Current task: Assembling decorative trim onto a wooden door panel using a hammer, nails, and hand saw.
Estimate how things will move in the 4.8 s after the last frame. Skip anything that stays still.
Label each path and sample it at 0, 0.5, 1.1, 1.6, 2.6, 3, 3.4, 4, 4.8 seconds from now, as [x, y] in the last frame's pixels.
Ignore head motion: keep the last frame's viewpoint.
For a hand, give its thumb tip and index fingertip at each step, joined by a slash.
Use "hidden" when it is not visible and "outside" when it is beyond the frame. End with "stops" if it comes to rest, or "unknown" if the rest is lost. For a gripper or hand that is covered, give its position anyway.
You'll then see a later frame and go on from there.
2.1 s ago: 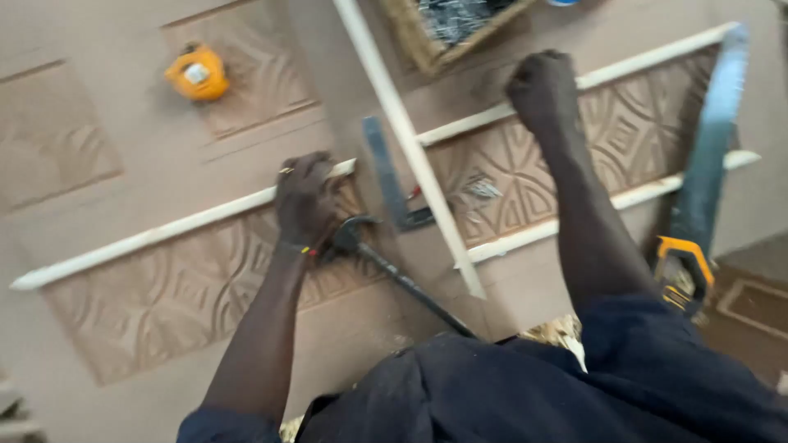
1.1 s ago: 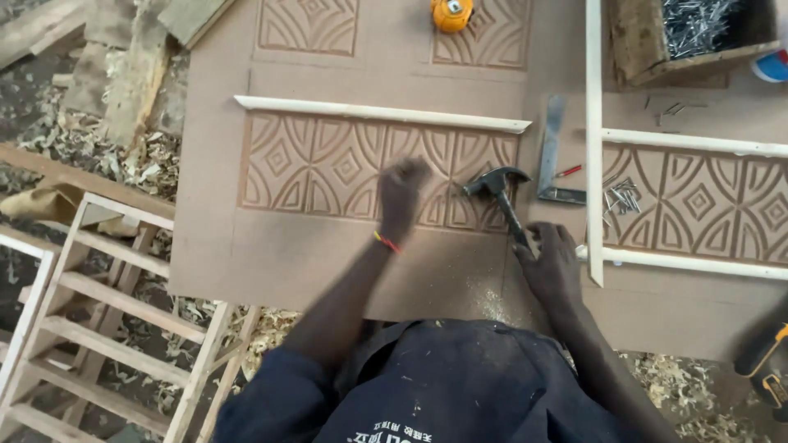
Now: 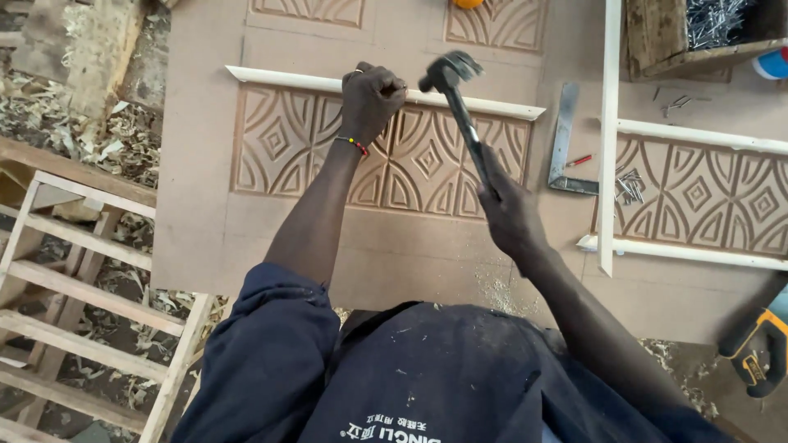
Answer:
black claw hammer: [473, 141] [452, 124] [484, 144] [460, 128] [443, 133] [450, 135] [469, 199] [483, 206] [483, 206]
small steel nail: hidden hidden hidden hidden hidden hidden hidden [690, 102] [471, 170]
left hand: [398, 93]/[398, 96] [399, 94]/[395, 100] [383, 99]/[386, 92] [383, 94]/[387, 97] [376, 93]/[389, 71] [376, 96]/[390, 77] [378, 95]/[383, 72] [380, 96]/[391, 77] [466, 162]/[464, 166]
right hand: [481, 189]/[489, 142] [463, 178]/[467, 133] [491, 196]/[501, 152] [470, 182]/[478, 137] [468, 172]/[459, 139] [462, 177]/[458, 138] [471, 229]/[474, 204] [711, 110]/[707, 100] [497, 161]/[493, 157]

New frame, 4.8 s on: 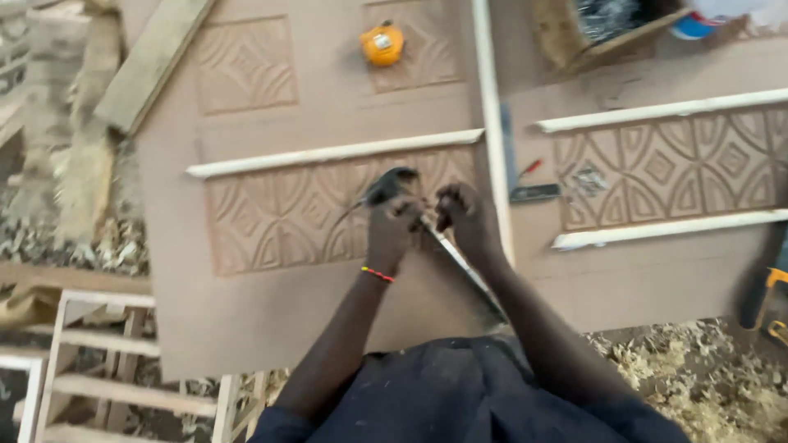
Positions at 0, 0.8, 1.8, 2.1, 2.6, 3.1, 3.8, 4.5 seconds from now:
black claw hammer: [448, 249] [431, 245] [214, 209] [209, 203] [246, 203] [215, 185] [232, 204] [233, 204]
small steel nail: [431, 207] hidden [198, 174] [201, 174] [210, 168] [210, 168] hidden hidden
left hand: [422, 202]/[422, 205] [190, 170]/[188, 181] [191, 179]/[190, 184] [193, 174]/[193, 184] [196, 181]/[192, 172] [194, 177]/[185, 167] [193, 179]/[178, 158] [193, 182]/[183, 165]
right hand: [449, 194]/[445, 192] [441, 257]/[448, 243] [263, 233]/[238, 199] [264, 234]/[234, 199] [290, 240]/[276, 202] [267, 228]/[248, 190] [269, 233]/[251, 202] [269, 228]/[245, 197]

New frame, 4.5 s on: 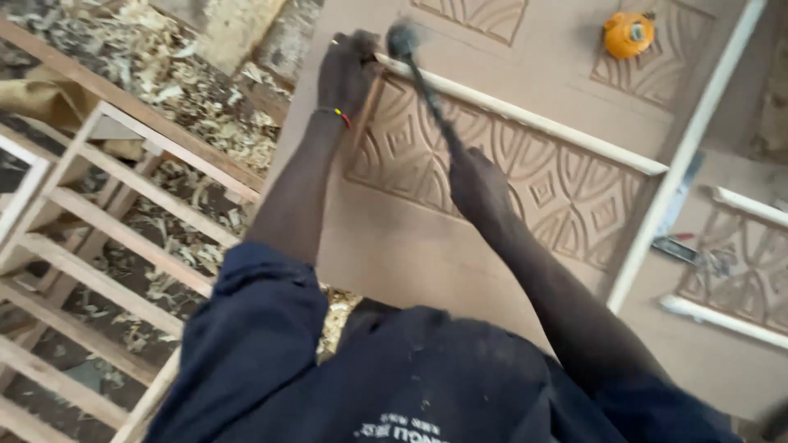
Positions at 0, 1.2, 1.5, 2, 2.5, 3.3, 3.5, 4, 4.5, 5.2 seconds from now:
black claw hammer: [437, 117] [511, 210] [511, 210] [511, 210] [511, 210] [511, 210] [511, 210] [501, 203] [490, 167] [463, 109]
long steel nail: hidden hidden hidden hidden hidden hidden [543, 173] [375, 59] [382, 54] [380, 51]
left hand: [375, 66]/[379, 43] [382, 104]/[377, 81] [384, 115]/[375, 92] [396, 124]/[384, 92] [395, 115]/[376, 86] [528, 152]/[522, 154] [538, 161]/[533, 161] [368, 72]/[369, 61] [367, 57]/[364, 58] [364, 56]/[366, 56]
right hand: [456, 159]/[457, 117] [730, 285]/[723, 275] outside/[787, 238] outside outside [639, 125]/[655, 128] [551, 180]/[556, 178] [501, 233]/[510, 206] [493, 195]/[502, 156] [463, 156]/[470, 117]

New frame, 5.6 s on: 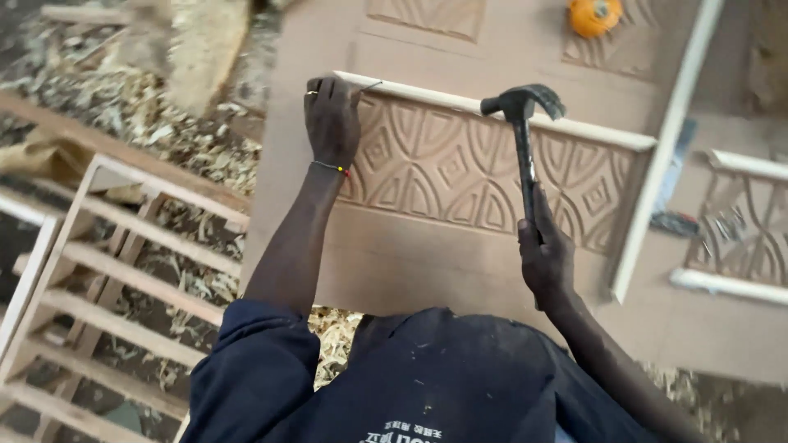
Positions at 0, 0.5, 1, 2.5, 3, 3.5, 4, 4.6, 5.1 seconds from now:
black claw hammer: [526, 172] [579, 193] [657, 149] outside [738, 226] [776, 197] [738, 214] [782, 189] outside
long steel nail: [371, 86] [504, 111] [506, 112] [629, 138] [630, 137] [630, 137] [629, 130] [777, 25] hidden
left hand: [357, 89]/[348, 95] [484, 109]/[489, 110] [489, 106]/[487, 108] [612, 132]/[615, 133] [612, 133]/[613, 134] [614, 130]/[614, 131] [614, 128]/[611, 129] [763, 36]/[759, 46] unknown
right hand: [525, 224]/[541, 187] [566, 236]/[590, 203] [607, 211]/[656, 184] [724, 253]/[781, 240] [692, 268]/[730, 246] [709, 250]/[776, 235] [695, 259]/[729, 236] [771, 226]/[779, 202] outside

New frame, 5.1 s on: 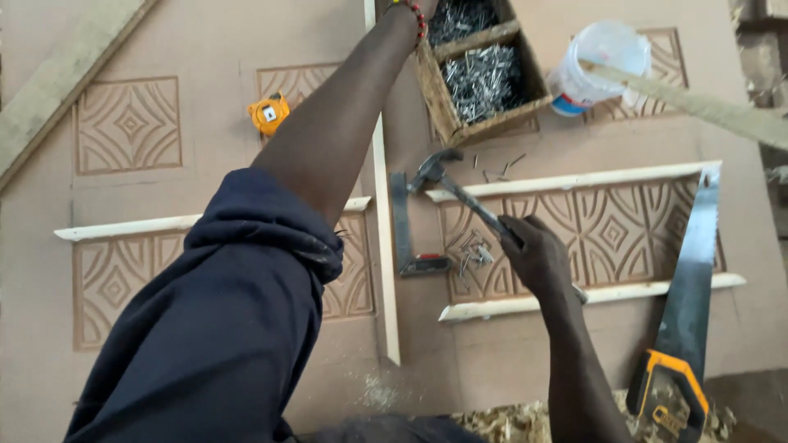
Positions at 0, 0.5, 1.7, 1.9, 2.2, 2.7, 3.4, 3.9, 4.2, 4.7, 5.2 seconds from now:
long pale wooden trim strip: [379, 160] [379, 160] [426, 124] [440, 192] [122, 226] [17, 418] outside [58, 380] [63, 372] [62, 378] [88, 366]
short red pencil: [427, 257] [427, 257] [427, 257] [427, 257] [427, 257] [427, 257] [427, 257] [427, 257] [418, 254] [424, 253] [386, 317]
right hand: [499, 238]/[499, 217] [508, 215]/[506, 199] [349, 375]/[357, 372] [289, 373]/[293, 367] [273, 362]/[274, 345] [338, 387]/[335, 363] [242, 390]/[228, 373] [444, 347]/[460, 321] [419, 267]/[411, 253] [418, 261]/[418, 264] [361, 333]/[367, 322]

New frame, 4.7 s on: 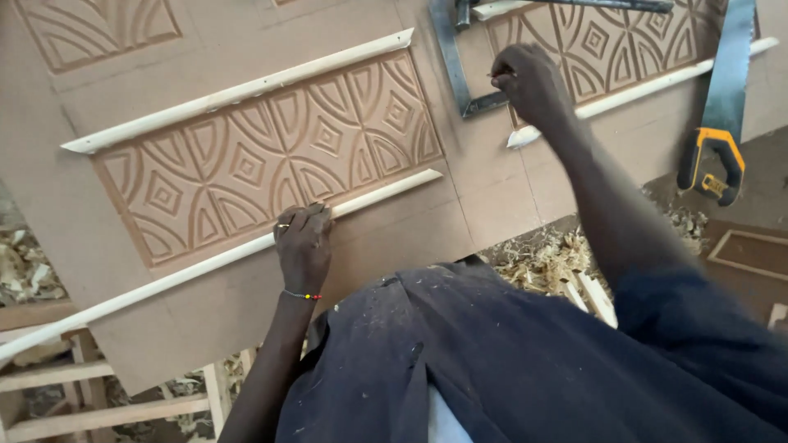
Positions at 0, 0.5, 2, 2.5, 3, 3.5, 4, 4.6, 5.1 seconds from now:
long pale wooden trim strip: [172, 281] [196, 257] [183, 244] [138, 271] [144, 270] [126, 283] [128, 280] [178, 249] [176, 248]
short red pencil: [496, 75] [468, 149] [472, 150] [463, 149] [465, 148] [469, 151] stops
left hand: [327, 217]/[331, 209] [350, 209]/[345, 202] [311, 210]/[310, 210] [254, 240]/[255, 233] [260, 242]/[259, 234] [249, 239]/[256, 235] [249, 238]/[255, 241] [257, 233]/[260, 238] [257, 239]/[263, 238]
right hand: [499, 79]/[499, 82] [452, 170]/[455, 159] [461, 160]/[465, 173] [454, 160]/[463, 167] [456, 157]/[465, 166] [467, 162]/[469, 171] [466, 162]/[466, 171] stops

